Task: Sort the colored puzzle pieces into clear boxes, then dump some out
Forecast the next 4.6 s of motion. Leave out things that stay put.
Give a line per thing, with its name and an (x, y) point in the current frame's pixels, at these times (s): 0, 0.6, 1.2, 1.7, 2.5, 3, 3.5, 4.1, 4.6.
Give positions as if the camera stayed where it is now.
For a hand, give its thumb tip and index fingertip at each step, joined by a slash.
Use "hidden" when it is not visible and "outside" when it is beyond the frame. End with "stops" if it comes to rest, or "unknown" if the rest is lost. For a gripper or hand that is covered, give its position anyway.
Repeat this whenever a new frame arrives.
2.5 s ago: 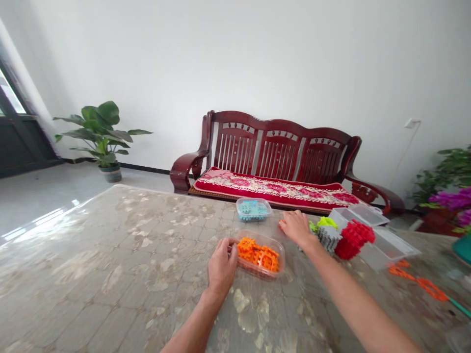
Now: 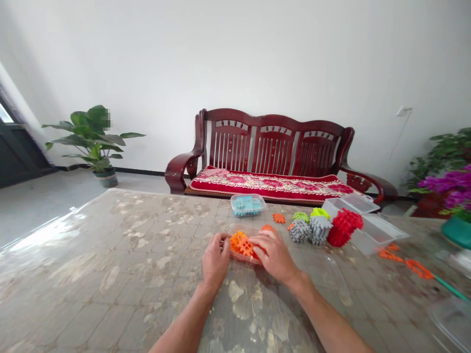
orange lattice puzzle piece: (245, 246) (256, 250) (257, 250) hidden hidden hidden hidden hidden hidden
orange perforated puzzle piece: (268, 229) (268, 229) (268, 229) (268, 229) (268, 229) (268, 229) (268, 234) (242, 252) (242, 258)
left hand: (227, 239)/(231, 239) (239, 249)/(245, 243) (240, 249)/(247, 243) (241, 249)/(249, 242) (240, 247)/(246, 237) (226, 236)/(225, 225) (226, 236)/(227, 228) (223, 235)/(229, 230) (224, 236)/(229, 231)
right hand: (255, 246)/(247, 241) (274, 243)/(269, 231) (273, 242)/(264, 236) (272, 242)/(264, 236) (273, 242)/(266, 233) (275, 238)/(270, 226) (268, 238)/(270, 225) (247, 256)/(241, 241) (274, 231)/(267, 224)

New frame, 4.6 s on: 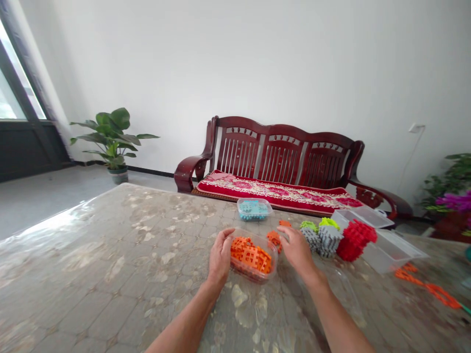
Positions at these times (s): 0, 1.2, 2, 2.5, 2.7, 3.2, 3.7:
orange open-frame puzzle piece: (274, 239) (258, 236) (247, 247) hidden hidden hidden hidden
solid orange puzzle tile: hidden hidden (273, 239) (272, 238) (276, 240) (265, 250) (262, 260)
right hand: (281, 237)/(273, 229) (262, 244)/(260, 230) (281, 236)/(276, 229) (271, 244)/(271, 234) (274, 242)/(276, 233) (269, 258)/(260, 237) (267, 255)/(259, 254)

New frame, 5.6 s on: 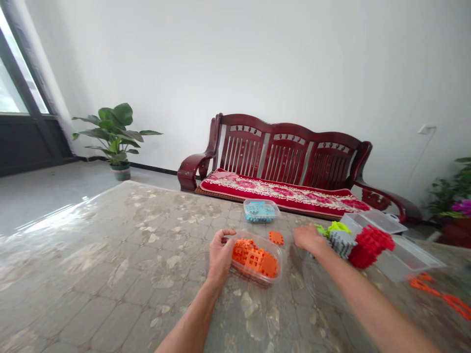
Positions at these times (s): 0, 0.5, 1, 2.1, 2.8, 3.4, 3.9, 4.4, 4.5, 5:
clear plastic tub of orange pieces: (255, 259) (255, 260) (256, 259) (256, 262) (258, 260) (257, 261) (255, 261) (256, 262) (258, 263) (265, 265)
orange square puzzle tile: (276, 237) (276, 237) (276, 237) hidden (276, 237) (267, 229) (251, 244) (246, 245) (249, 246) (258, 250)
small orange puzzle piece: hidden (291, 239) (287, 248) (258, 246) hidden hidden hidden hidden hidden hidden
left hand: (233, 242)/(233, 234) (233, 243)/(233, 234) (232, 242)/(234, 234) (235, 242)/(237, 236) (236, 244)/(235, 237) (235, 245)/(236, 236) (236, 239)/(238, 236) (242, 244)/(242, 237) (242, 244)/(242, 238) (245, 247)/(250, 245)

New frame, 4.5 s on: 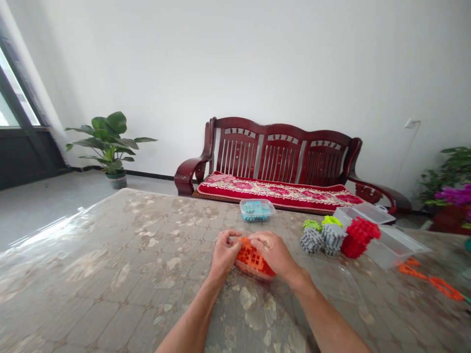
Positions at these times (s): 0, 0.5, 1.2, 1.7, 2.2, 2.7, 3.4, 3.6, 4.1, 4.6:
clear plastic tub of orange pieces: (255, 259) (261, 261) (265, 264) (263, 264) (262, 263) (259, 262) (258, 261) (258, 262) (258, 261) (260, 265)
clear plastic tub lid: (335, 280) (335, 280) (317, 270) (268, 256) (262, 254) (260, 254) (259, 255) (259, 255) (259, 254) (262, 257)
orange square puzzle tile: (246, 243) (255, 247) (255, 247) hidden hidden hidden hidden hidden hidden hidden
left hand: (239, 242)/(239, 236) (242, 244)/(247, 242) (235, 244)/(243, 244) (240, 247)/(245, 237) (244, 246)/(248, 235) (249, 240)/(255, 233) (247, 239)/(254, 232) (249, 240)/(254, 232) (255, 244)/(258, 237) (263, 251)/(265, 245)
right hand: (254, 239)/(248, 240) (321, 289)/(314, 275) (316, 282)/(310, 284) (279, 259)/(274, 247) (273, 259)/(273, 242) (271, 257)/(274, 240) (269, 259)/(274, 241) (268, 260)/(274, 242) (269, 260)/(273, 243) (270, 257)/(272, 242)

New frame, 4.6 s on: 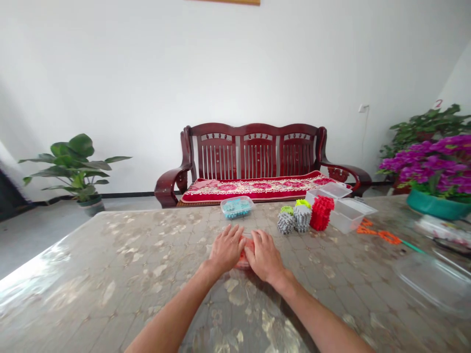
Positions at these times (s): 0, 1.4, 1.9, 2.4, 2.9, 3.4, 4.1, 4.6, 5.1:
clear plastic tub of orange pieces: (242, 255) (245, 254) (245, 254) (247, 254) (245, 254) (209, 236) (201, 226) (202, 216) (202, 216)
clear plastic tub lid: (243, 247) (245, 249) (244, 249) (247, 249) (245, 248) (208, 231) (201, 221) (202, 212) (201, 212)
left hand: (243, 242)/(245, 237) (229, 233)/(231, 243) (247, 230)/(241, 240) (248, 230)/(245, 233) (264, 272)/(263, 239) (225, 242)/(230, 227) (216, 246)/(223, 227) (216, 235)/(224, 219) (250, 251)/(250, 239)
right hand: (248, 245)/(250, 233) (265, 247)/(264, 233) (264, 249)/(264, 234) (265, 247)/(265, 234) (272, 243)/(266, 238) (268, 251)/(262, 246) (268, 253)/(261, 249) (268, 252)/(261, 249) (273, 251)/(264, 248)

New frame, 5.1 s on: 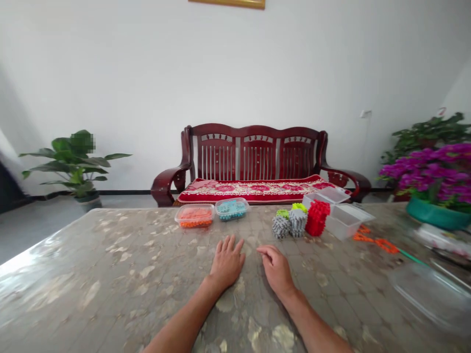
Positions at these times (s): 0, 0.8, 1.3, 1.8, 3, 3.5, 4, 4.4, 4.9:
translucent box with hinged lid: (346, 221) (347, 219) (345, 222) (337, 188) (240, 251) stops
left hand: (241, 255)/(243, 242) (241, 261)/(242, 245) (241, 261)/(242, 245) (240, 257)/(241, 244) (223, 235)/(216, 221) (226, 237)/(223, 222) stops
right hand: (265, 255)/(256, 252) (345, 226)/(342, 213) (346, 228)/(341, 226) (350, 208)/(345, 205) (263, 262)/(257, 244) (262, 265)/(255, 247) (262, 264)/(254, 248) (262, 260)/(256, 244) (262, 257)/(255, 243)

